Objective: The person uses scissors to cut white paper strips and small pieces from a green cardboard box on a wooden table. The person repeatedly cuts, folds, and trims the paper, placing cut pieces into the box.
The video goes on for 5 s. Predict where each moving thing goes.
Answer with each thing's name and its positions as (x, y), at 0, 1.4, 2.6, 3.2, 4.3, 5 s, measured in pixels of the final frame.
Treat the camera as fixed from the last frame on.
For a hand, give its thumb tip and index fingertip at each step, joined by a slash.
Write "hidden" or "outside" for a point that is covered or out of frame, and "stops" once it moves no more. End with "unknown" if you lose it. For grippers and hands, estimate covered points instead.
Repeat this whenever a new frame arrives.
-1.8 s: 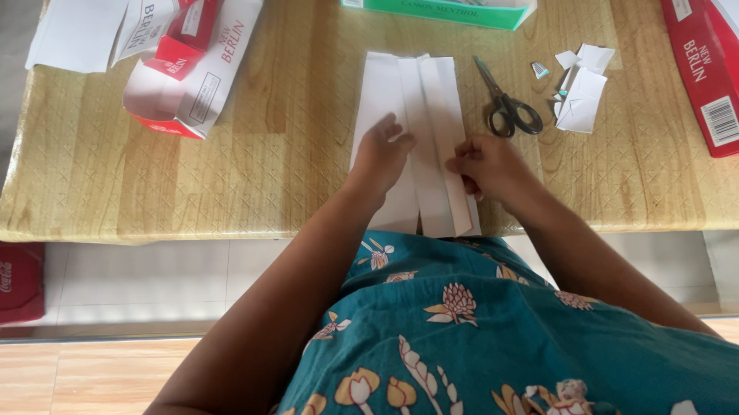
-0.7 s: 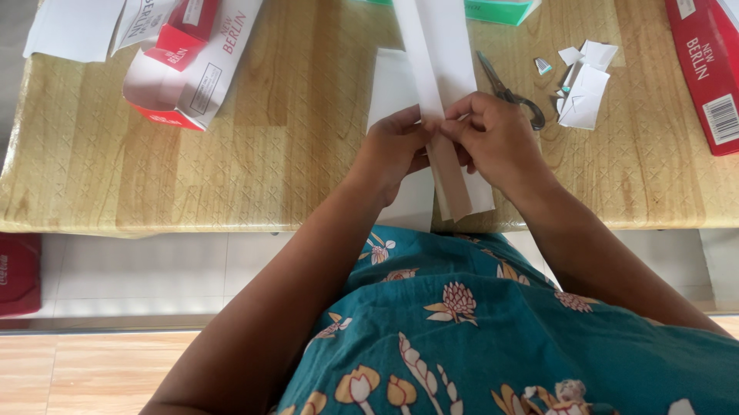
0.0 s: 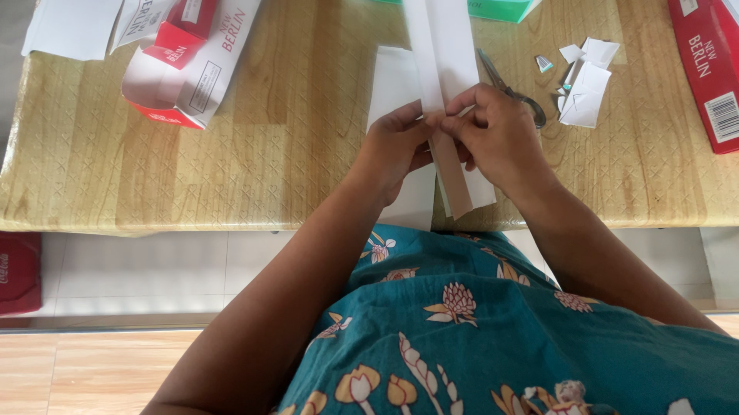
folded white cardboard strip: (449, 98) (425, 91) (456, 103) (454, 106) (422, 89) (433, 95)
left hand: (433, 116)/(439, 109) (409, 117)/(417, 105) (428, 132)/(439, 123) (428, 134)/(438, 123) (400, 116)/(409, 106) (413, 137)/(417, 104)
right hand: (446, 120)/(452, 114) (430, 132)/(434, 133) (464, 89)/(451, 77) (462, 93)/(448, 77) (438, 149)/(424, 143) (427, 167)/(421, 153)

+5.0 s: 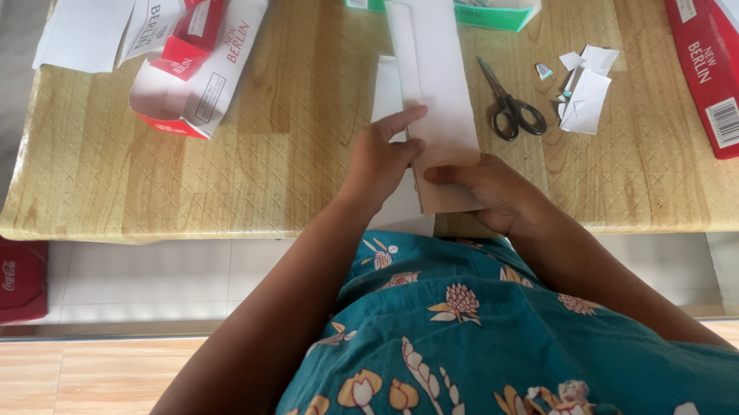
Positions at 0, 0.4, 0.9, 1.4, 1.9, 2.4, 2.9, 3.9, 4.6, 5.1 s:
folded white cardboard strip: (436, 104) (383, 90) (398, 98) (402, 94) (353, 77) (362, 81) (363, 87) (402, 80) (400, 113) (400, 122)
flat white cardboard sheet: (400, 184) (409, 150) (400, 149) stops
black-handled scissors: (505, 100) (505, 100) (501, 93) (505, 111) (463, 208) (436, 191) (437, 192) (440, 184) (487, 72) (467, 60)
left hand: (417, 144)/(421, 112) (365, 126)/(367, 88) (380, 139)/(382, 105) (390, 133)/(391, 100) (355, 118)/(345, 83) (363, 118)/(356, 85) (366, 123)/(359, 92) (393, 124)/(393, 89) (387, 155)/(388, 121) (386, 159)/(389, 126)
right hand: (431, 174)/(426, 160) (423, 199)/(432, 156) (487, 128)/(491, 110) (511, 130)/(513, 135) (482, 211)/(483, 244) (449, 192)/(448, 226) (444, 197)/(455, 229) (450, 190)/(444, 227) (492, 56)/(485, 96) (473, 37)/(468, 79)

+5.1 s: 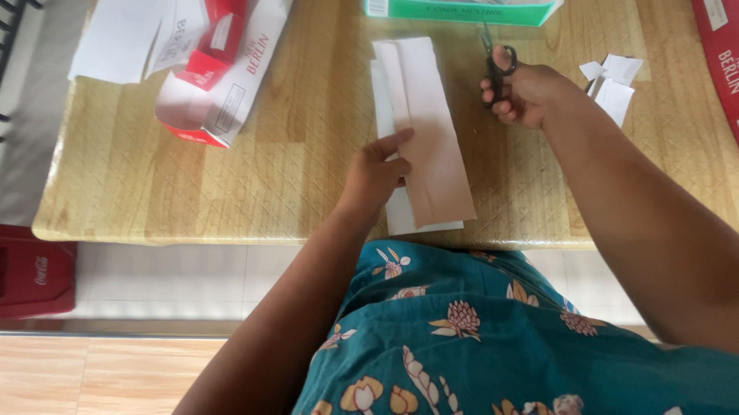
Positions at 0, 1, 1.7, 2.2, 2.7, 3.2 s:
folded white cardboard strip: (423, 129) (437, 137) (429, 114) (381, 80) (398, 81) (399, 77)
black-handled scissors: (493, 69) (530, 106) (521, 120) (465, 219) (458, 204) (531, 141)
left hand: (408, 166)/(411, 133) (417, 176)/(424, 144) (411, 157)/(417, 122) (375, 123)/(375, 83) (385, 124)/(387, 84) (389, 111)/(384, 71)
right hand: (499, 45)/(492, 87) (534, 113)/(512, 143) (526, 121)/(507, 159) (484, 218)/(485, 256) (479, 202)/(469, 245) (506, 168)/(511, 189)

